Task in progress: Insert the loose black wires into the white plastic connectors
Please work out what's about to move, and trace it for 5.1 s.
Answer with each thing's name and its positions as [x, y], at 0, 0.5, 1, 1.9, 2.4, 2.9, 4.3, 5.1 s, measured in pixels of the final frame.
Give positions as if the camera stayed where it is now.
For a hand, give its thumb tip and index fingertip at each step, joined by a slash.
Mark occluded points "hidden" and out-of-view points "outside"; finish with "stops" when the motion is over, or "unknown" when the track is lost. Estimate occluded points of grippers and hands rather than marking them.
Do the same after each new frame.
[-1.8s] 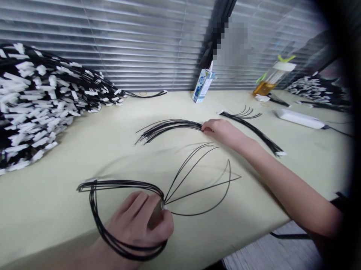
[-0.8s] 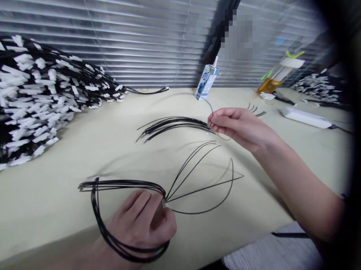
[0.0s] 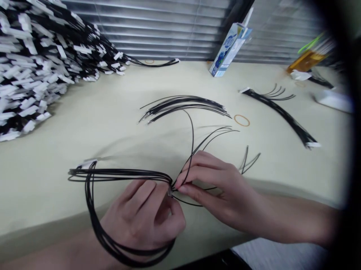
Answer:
thin black wire: [193, 139] [204, 141] [239, 180] [236, 184] [223, 164] [234, 197] hidden hidden
right hand: [182, 187]/[179, 192] [182, 189]/[182, 191] [185, 194]/[179, 195] [185, 195]/[177, 195] [184, 197]/[179, 200] [181, 196]/[175, 198] [245, 106]/[237, 108] [182, 196]/[181, 202]

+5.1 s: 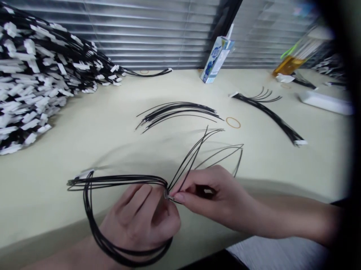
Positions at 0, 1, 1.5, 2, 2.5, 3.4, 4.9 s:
black wire harness with white connectors: [133, 179] [132, 180] [132, 180] [132, 179] [132, 179] [130, 171] [131, 186]
thin black wire: [195, 157] [197, 153] [207, 162] [218, 180] [232, 206] hidden hidden
left hand: [159, 203]/[172, 205] [156, 205]/[169, 207] [157, 206]/[170, 206] [156, 205]/[170, 207] [160, 205]/[171, 207] [150, 197]/[168, 203] [161, 204]/[173, 208]
right hand: [176, 197]/[176, 203] [174, 194]/[172, 191] [175, 195]/[174, 195] [176, 200]/[168, 196] [179, 199]/[174, 205] [234, 95]/[228, 101] [174, 191]/[173, 193]

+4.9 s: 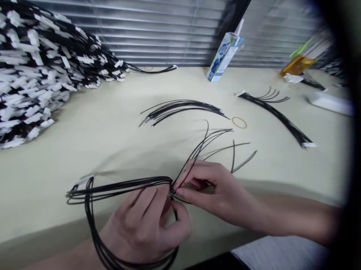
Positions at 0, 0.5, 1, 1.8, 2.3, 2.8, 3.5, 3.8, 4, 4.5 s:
black wire harness with white connectors: [135, 184] [134, 185] [129, 183] [118, 179] [157, 156] [171, 129] [109, 169] [90, 195] [86, 195] [87, 194]
thin black wire: [199, 152] [205, 156] [235, 186] hidden hidden hidden hidden hidden hidden hidden
right hand: [179, 191]/[178, 192] [180, 193]/[176, 194] [178, 198]/[176, 201] [186, 253]/[165, 207] [145, 159]/[150, 162] unknown

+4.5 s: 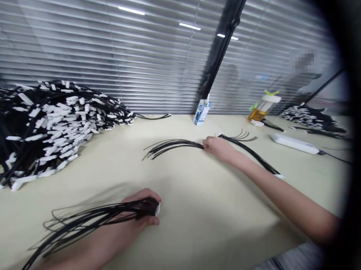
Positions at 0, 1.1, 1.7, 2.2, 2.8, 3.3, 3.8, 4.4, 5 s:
black wire harness with white connectors: [102, 215] [102, 228] [103, 247] [106, 251] [106, 251] [106, 250] [105, 250] [107, 234] [105, 239]
thin black wire: hidden [172, 130] [173, 176] [177, 179] [180, 181] [180, 181] [191, 193] [175, 168] [179, 178]
left hand: [155, 216]/[157, 205] [159, 221]/[154, 215] [159, 219]/[156, 213] [159, 220]/[155, 212] [160, 221]/[156, 211] [160, 220]/[156, 212] [159, 221]/[156, 208] [161, 218]/[154, 206] [161, 219]/[154, 209]
right hand: [204, 150]/[204, 146] [195, 148]/[191, 147] [161, 201]/[163, 203] [163, 204]/[163, 206] [161, 205]/[163, 210] [161, 205]/[161, 209] [162, 207]/[159, 213] [189, 147]/[187, 152] [217, 152]/[214, 151]

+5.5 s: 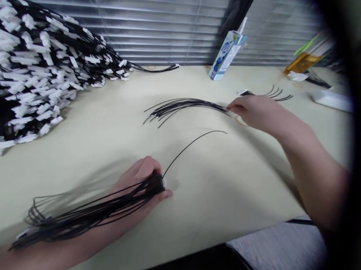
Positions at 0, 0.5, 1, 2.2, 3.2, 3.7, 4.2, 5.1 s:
thin black wire: [191, 143] [190, 144] [185, 136] [188, 136] stops
thin black wire: hidden [193, 146] [179, 138] [212, 153] [194, 151] [193, 151] [193, 151] [193, 145]
right hand: [234, 110]/[230, 109] [173, 179]/[172, 181] [170, 177]/[168, 181] [171, 166]/[172, 171] unknown

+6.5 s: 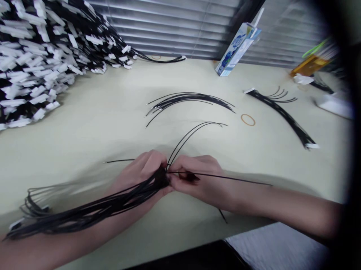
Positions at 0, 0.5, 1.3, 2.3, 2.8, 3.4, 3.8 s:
thin black wire: [189, 132] [186, 128] [191, 135] [179, 129] [185, 132] stops
thin black wire: [192, 134] [192, 132] [193, 134] [181, 130] [192, 137] [194, 141] [195, 150]
thin black wire: [220, 177] [223, 164] [199, 154] [186, 133] [196, 137] [212, 157] [219, 157]
thin black wire: [121, 160] [121, 160] [182, 164] hidden hidden hidden hidden
left hand: [168, 182]/[163, 173] [164, 183]/[163, 170] [169, 181]/[164, 165] [170, 181]/[166, 169] [168, 182]/[163, 173] stops
right hand: [171, 177]/[173, 179] [172, 178]/[168, 175] [236, 182]/[221, 183] [173, 162]/[175, 166] [176, 169]/[175, 171] [173, 173]/[171, 172] [172, 176]/[167, 176]

